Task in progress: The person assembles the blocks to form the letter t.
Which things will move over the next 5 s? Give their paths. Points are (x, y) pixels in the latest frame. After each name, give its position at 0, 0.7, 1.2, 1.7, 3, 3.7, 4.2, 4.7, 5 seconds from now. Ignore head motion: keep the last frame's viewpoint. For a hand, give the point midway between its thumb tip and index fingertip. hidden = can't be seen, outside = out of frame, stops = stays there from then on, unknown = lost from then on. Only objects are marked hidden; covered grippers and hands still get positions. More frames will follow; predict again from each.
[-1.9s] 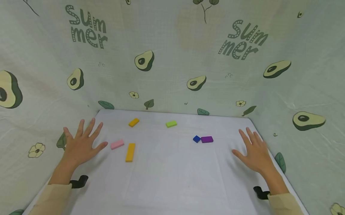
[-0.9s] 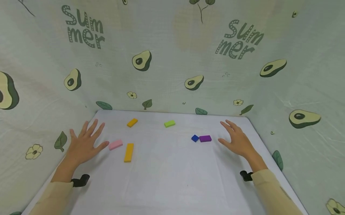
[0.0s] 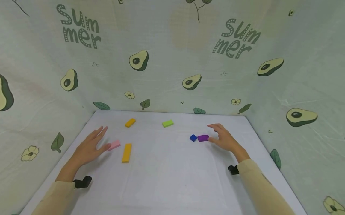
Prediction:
left hand: (107, 138) (108, 139) (108, 140) (110, 141) (112, 146) stops
right hand: (210, 133) (205, 138) stops

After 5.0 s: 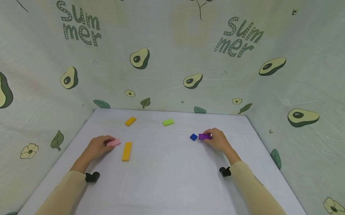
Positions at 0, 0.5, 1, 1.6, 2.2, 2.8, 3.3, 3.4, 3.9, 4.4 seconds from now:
purple block: (205, 137) (198, 141) (191, 144) (185, 146) (182, 146) stops
pink block: (114, 143) (114, 143) (114, 143) (114, 143) (114, 143) (114, 143) (115, 142) (116, 142) (123, 138) (138, 137)
left hand: (113, 145) (113, 145) (112, 145) (113, 145) (113, 145) (112, 145) (114, 144) (116, 144) (122, 140) (138, 139)
right hand: (206, 139) (199, 144) (191, 147) (185, 149) (181, 148) stops

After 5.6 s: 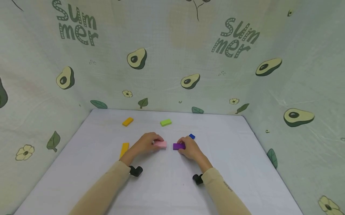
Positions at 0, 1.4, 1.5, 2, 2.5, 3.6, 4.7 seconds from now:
pink block: (160, 144) (167, 146) stops
left hand: (162, 146) (169, 147) (169, 147) (169, 147) (169, 148) (169, 148) (148, 124)

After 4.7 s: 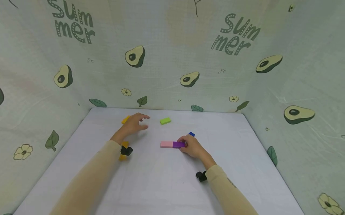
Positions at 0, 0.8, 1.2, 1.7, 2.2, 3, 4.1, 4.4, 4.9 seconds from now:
short yellow block: (126, 120) (126, 120) (128, 121) (130, 122) (130, 123) (140, 125) (166, 132) (170, 134) (173, 135)
left hand: (148, 123) (131, 121) (130, 123) (130, 124) (129, 124) (140, 125) (167, 133) (171, 135) (174, 136)

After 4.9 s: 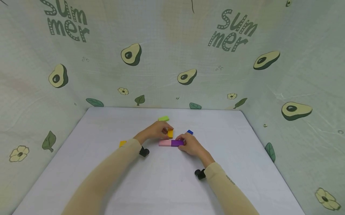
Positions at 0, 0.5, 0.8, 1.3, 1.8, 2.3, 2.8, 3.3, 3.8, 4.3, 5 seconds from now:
left hand: (172, 135) (172, 135) (171, 132) (171, 133) (173, 134) (173, 134) (173, 134) (171, 133) (166, 131) (156, 131) (134, 135)

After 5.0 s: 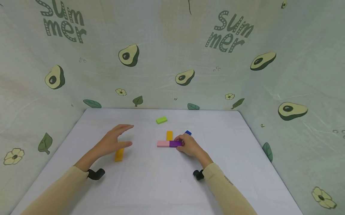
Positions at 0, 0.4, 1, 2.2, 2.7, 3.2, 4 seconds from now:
long yellow block: (120, 154) (120, 154) (120, 154) (121, 152) (127, 152) (135, 155) (146, 155)
left hand: (132, 136) (124, 142) (121, 154) (120, 156) (125, 156) (134, 157) (146, 157)

